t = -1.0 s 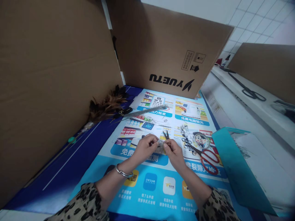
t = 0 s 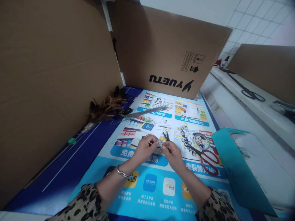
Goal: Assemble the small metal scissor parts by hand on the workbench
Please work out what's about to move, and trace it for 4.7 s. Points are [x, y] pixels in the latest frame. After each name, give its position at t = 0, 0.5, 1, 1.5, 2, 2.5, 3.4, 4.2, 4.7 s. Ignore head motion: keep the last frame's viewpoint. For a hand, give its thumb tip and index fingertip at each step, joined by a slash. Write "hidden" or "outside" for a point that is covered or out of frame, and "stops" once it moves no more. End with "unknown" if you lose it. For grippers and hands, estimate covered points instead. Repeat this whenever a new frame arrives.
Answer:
small silver metal and wire assembly: [160, 144] [160, 144] [161, 146] [162, 146] [162, 147] [163, 148] [163, 150] stops
left hand: [157, 142]/[157, 146] [157, 143]/[157, 146] [157, 143]/[156, 146] [157, 143]/[156, 146] [157, 144]/[157, 146] [161, 146]/[164, 142] [161, 149]/[164, 151] stops

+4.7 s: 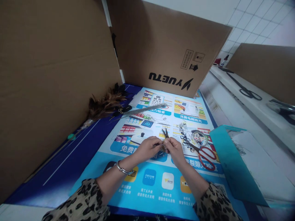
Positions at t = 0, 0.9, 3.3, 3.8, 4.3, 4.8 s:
small silver metal and wire assembly: [163, 147] [162, 144] [154, 124] [150, 143] [151, 140] [154, 143]
left hand: [161, 145]/[163, 149] [157, 141]/[161, 139] [153, 122]/[152, 123] [148, 138]/[149, 138] [147, 137]/[148, 136] [150, 142]/[151, 140]
right hand: [167, 141]/[166, 146] [169, 140]/[168, 144] [153, 161]/[155, 159] [153, 162]/[154, 159] [167, 136]/[167, 139] [168, 140]/[168, 141]

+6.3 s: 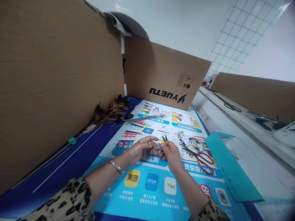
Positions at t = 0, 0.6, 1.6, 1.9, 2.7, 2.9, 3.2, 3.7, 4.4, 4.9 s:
small silver metal and wire assembly: [157, 147] [154, 144] [147, 139] [146, 140] [153, 141] [154, 142] [158, 146] [160, 147] [159, 153] [158, 153]
left hand: [154, 145]/[158, 140] [153, 144]/[156, 139] [146, 135]/[147, 130] [147, 136]/[148, 132] [152, 138]/[153, 135] [153, 140]/[154, 137] [155, 142]/[156, 139] [157, 146]/[158, 145] [158, 153]/[159, 154] [158, 154]/[157, 155]
right hand: [163, 143]/[163, 147] [163, 145]/[164, 148] [156, 153]/[155, 151] [151, 155]/[153, 150] [165, 144]/[166, 141] [167, 144]/[168, 142] [166, 144]/[166, 141] [165, 144]/[165, 141] [163, 146]/[163, 143] [161, 149]/[159, 146]

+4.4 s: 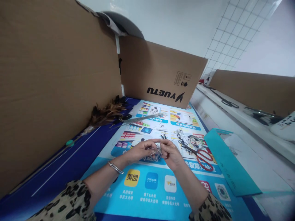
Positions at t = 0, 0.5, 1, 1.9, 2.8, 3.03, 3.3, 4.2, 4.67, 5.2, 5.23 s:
small silver metal and wire assembly: [158, 152] [157, 152] [158, 151] [157, 150] [157, 148] [155, 148] [155, 149] [156, 149] [157, 145] [153, 143] [153, 143]
left hand: [156, 152]/[157, 152] [156, 152]/[156, 154] [156, 152]/[156, 153] [153, 152]/[155, 152] [155, 147]/[156, 147] [154, 147]/[155, 146] [154, 147]/[155, 146] [154, 146]/[155, 143] [156, 147]/[157, 146] [152, 142]/[153, 140] [152, 141]/[152, 139]
right hand: [162, 145]/[162, 142] [159, 147]/[158, 145] [162, 145]/[162, 143] [162, 146]/[161, 142] [163, 144]/[162, 141] [162, 145]/[160, 143] [160, 146]/[159, 144] [163, 146]/[163, 143] [167, 145]/[164, 142] [171, 143]/[167, 141] [171, 143]/[167, 141]

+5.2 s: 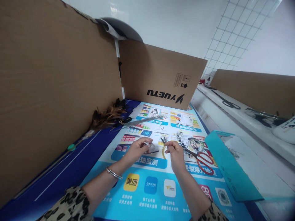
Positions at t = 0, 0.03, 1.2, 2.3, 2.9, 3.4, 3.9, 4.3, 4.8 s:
small silver metal and wire assembly: [152, 147] [152, 147] [153, 151] [154, 150] [155, 152] [156, 150] [152, 149] [151, 149] [155, 153]
left hand: [151, 146]/[152, 144] [151, 145]/[151, 143] [153, 147]/[150, 150] [152, 145]/[151, 150] [152, 145]/[152, 151] [151, 144]/[153, 148] [150, 143]/[151, 144] [149, 142]/[152, 144] [154, 151]/[155, 149]
right hand: [170, 147]/[166, 145] [170, 147]/[166, 145] [155, 154]/[154, 152] [160, 149]/[157, 146] [158, 149]/[158, 147] [163, 148]/[162, 145] [158, 159]/[155, 158] [156, 157]/[155, 159] [158, 150]/[159, 156]

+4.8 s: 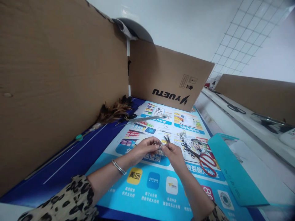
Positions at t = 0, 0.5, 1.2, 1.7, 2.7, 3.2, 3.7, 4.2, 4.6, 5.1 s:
left hand: [159, 146]/[161, 145] [154, 148]/[158, 142] [154, 141]/[157, 140] [157, 146]/[157, 142] [155, 139]/[155, 140] [154, 138]/[155, 139] [152, 145]/[161, 144] [152, 142]/[157, 140] [154, 137]/[155, 140] [155, 138]/[154, 140]
right hand: [163, 146]/[164, 152] [162, 147]/[163, 155] [169, 142]/[166, 148] [169, 142]/[167, 149] stops

